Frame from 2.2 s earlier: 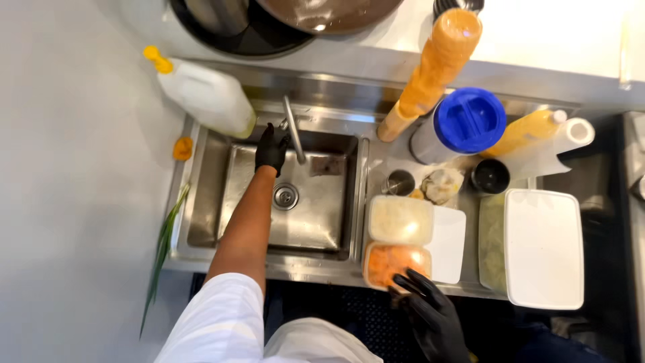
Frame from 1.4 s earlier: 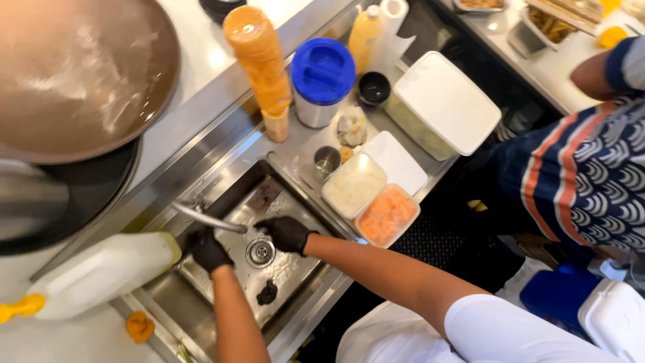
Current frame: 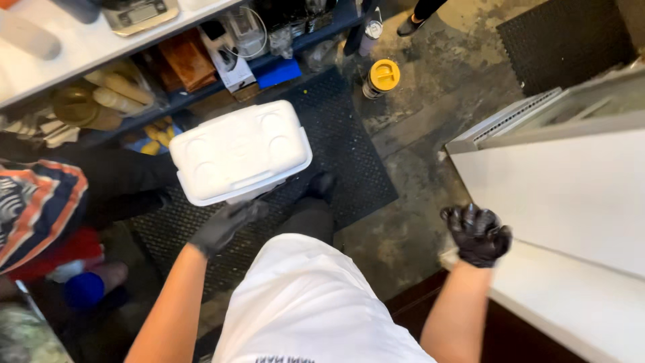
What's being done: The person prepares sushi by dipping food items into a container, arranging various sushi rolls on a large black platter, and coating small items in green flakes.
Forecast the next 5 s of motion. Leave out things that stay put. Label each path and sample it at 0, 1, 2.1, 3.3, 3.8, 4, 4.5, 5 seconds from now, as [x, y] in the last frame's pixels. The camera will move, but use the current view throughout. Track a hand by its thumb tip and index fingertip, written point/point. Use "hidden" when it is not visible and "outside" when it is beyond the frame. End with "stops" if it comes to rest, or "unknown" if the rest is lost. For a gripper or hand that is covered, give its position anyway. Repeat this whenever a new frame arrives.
left hand: [255, 218]/[262, 211] [245, 24]/outside [243, 14]/outside outside outside outside outside outside
right hand: [431, 224]/[431, 216] outside outside outside outside outside outside outside

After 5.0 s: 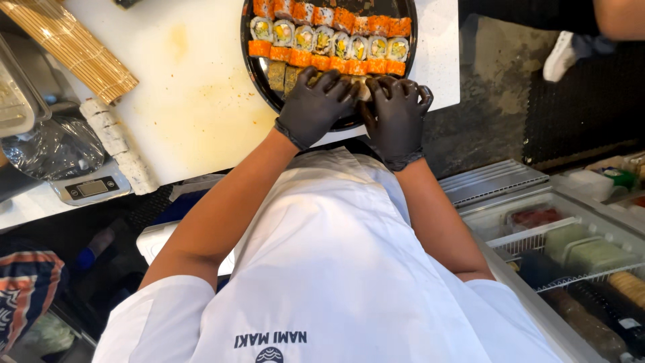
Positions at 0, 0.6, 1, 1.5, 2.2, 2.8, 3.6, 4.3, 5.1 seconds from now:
green flake-coated sushi roll: [328, 84] [318, 103] [320, 96] [332, 89] [324, 91] stops
left hand: [341, 106]/[355, 90] [321, 125]/[329, 113] [316, 119]/[325, 96] [320, 107]/[324, 83] [306, 103]/[311, 78] [295, 102]/[296, 79] [282, 102]/[267, 63] [281, 96]/[284, 78] [288, 103]/[292, 82]
right hand: [362, 105]/[370, 79] [336, 126]/[341, 113] [352, 113]/[351, 95] [335, 111]/[339, 85] [328, 105]/[331, 84] [315, 106]/[317, 83] [293, 102]/[290, 79] [294, 102]/[298, 83] [309, 101]/[314, 81]

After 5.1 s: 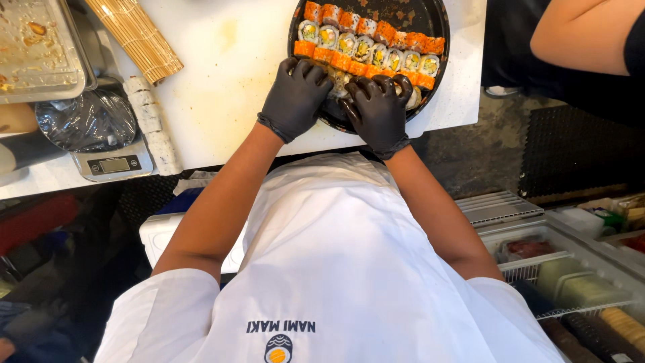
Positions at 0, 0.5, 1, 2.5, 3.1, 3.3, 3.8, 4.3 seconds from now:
green flake-coated sushi roll: [358, 88] [365, 90] [371, 93] [380, 93] [375, 87] stops
left hand: [321, 100]/[329, 81] [345, 103]/[355, 92] [361, 110]/[369, 92] [330, 97]/[331, 71] [320, 87]/[327, 71] [320, 88]/[330, 70] [329, 95]/[335, 75] [334, 95]/[346, 77]
right hand: [342, 100]/[350, 82] [368, 113]/[385, 86] [401, 118]/[426, 92] [396, 113]/[413, 103] [340, 93]/[338, 77] [341, 92]/[343, 81] [349, 95]/[356, 81] [353, 96]/[362, 78]

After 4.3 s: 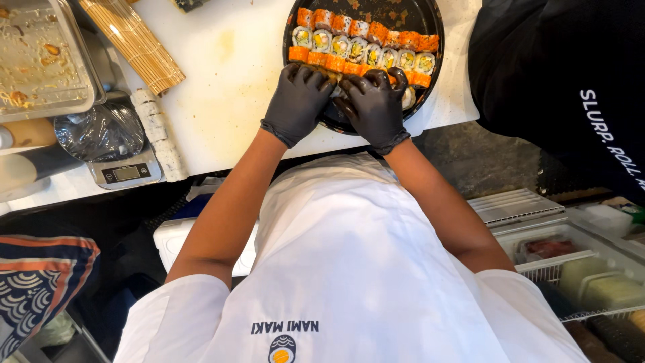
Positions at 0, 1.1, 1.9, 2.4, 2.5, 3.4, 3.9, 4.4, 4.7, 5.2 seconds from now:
round black sushi platter: [363, 53] [363, 53] [363, 53] [363, 53] [364, 57] [333, 80] stops
green flake-coated sushi roll: [352, 90] [359, 90] [359, 91] [362, 94] [343, 119] stops
tempura-battered sushi roll: hidden outside outside outside outside outside outside outside [284, 5] [335, 31]
left hand: [320, 100]/[329, 82] [368, 115]/[373, 94] [377, 116]/[390, 96] [349, 105]/[348, 79] [312, 85]/[302, 62] [267, 136]/[256, 130] [237, 18]/outside outside [310, 52]/outside [342, 50]/[343, 15]
right hand: [338, 99]/[344, 82] [395, 110]/[415, 94] [396, 117]/[415, 93] [389, 111]/[408, 93] [416, 107]/[439, 88] [416, 85]/[423, 66] outside outside [327, 36]/outside [371, 31]/[366, 12]

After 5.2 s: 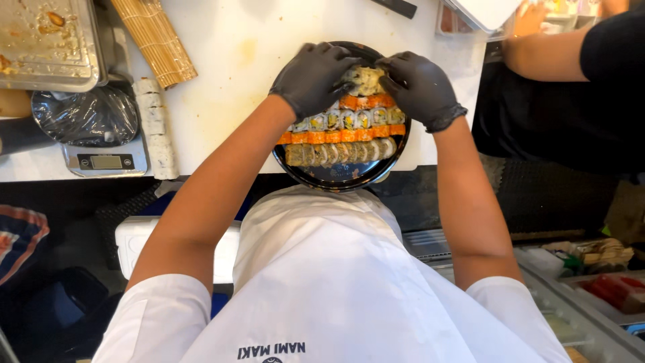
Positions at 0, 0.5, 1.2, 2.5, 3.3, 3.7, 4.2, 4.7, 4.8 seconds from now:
tempura-battered sushi roll: [358, 81] [342, 78] [343, 81] [340, 80] [346, 84] [347, 85] [348, 87] stops
left hand: [348, 90]/[354, 60] [368, 91]/[366, 60] [361, 89]/[358, 65] [340, 88]/[337, 63] [328, 84]/[323, 69] [323, 99]/[316, 75] [311, 104]/[310, 77] stops
right hand: [380, 80]/[378, 62] [381, 82]/[384, 65] [378, 79]/[383, 67] [348, 83]/[350, 66] [341, 85]/[340, 69] [336, 88]/[335, 71] [326, 94]/[327, 74] [321, 94]/[320, 78] [322, 95]/[320, 78]

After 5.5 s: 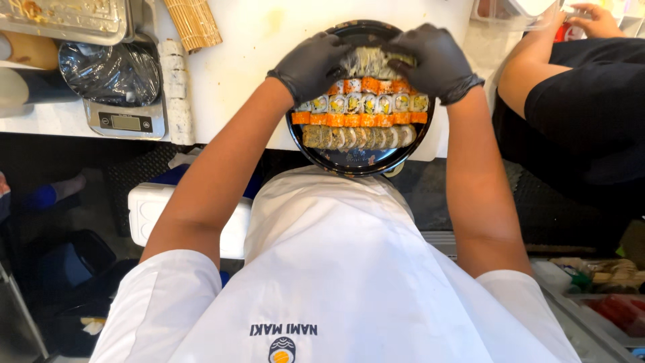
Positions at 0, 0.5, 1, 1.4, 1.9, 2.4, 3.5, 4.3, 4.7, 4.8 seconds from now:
round black sushi platter: [360, 98] [360, 98] [360, 98] [360, 98] [360, 98] [360, 98] [291, 64] [321, 3] [334, 1] [334, 0]
tempura-battered sushi roll: [365, 61] [367, 71] [367, 74] [366, 66] [366, 66] [365, 58] outside stops
plastic container with white lid: [524, 6] [524, 6] [524, 6] [524, 6] [524, 6] [524, 6] [524, 6] outside outside outside
left hand: [343, 74]/[349, 47] [353, 74]/[358, 60] [349, 76]/[359, 64] [341, 111]/[344, 59] [341, 155]/[341, 97] [380, 80]/[386, 34] [248, 94]/[236, 74] [290, 97]/[300, 101] [295, 74]/[299, 68] [293, 73]/[297, 66]
right hand: [384, 62]/[381, 45] [386, 72]/[383, 57] [385, 74]/[382, 60] [409, 113]/[432, 60] [379, 152]/[422, 94] [394, 75]/[401, 37] [413, 84]/[418, 64] outside outside outside

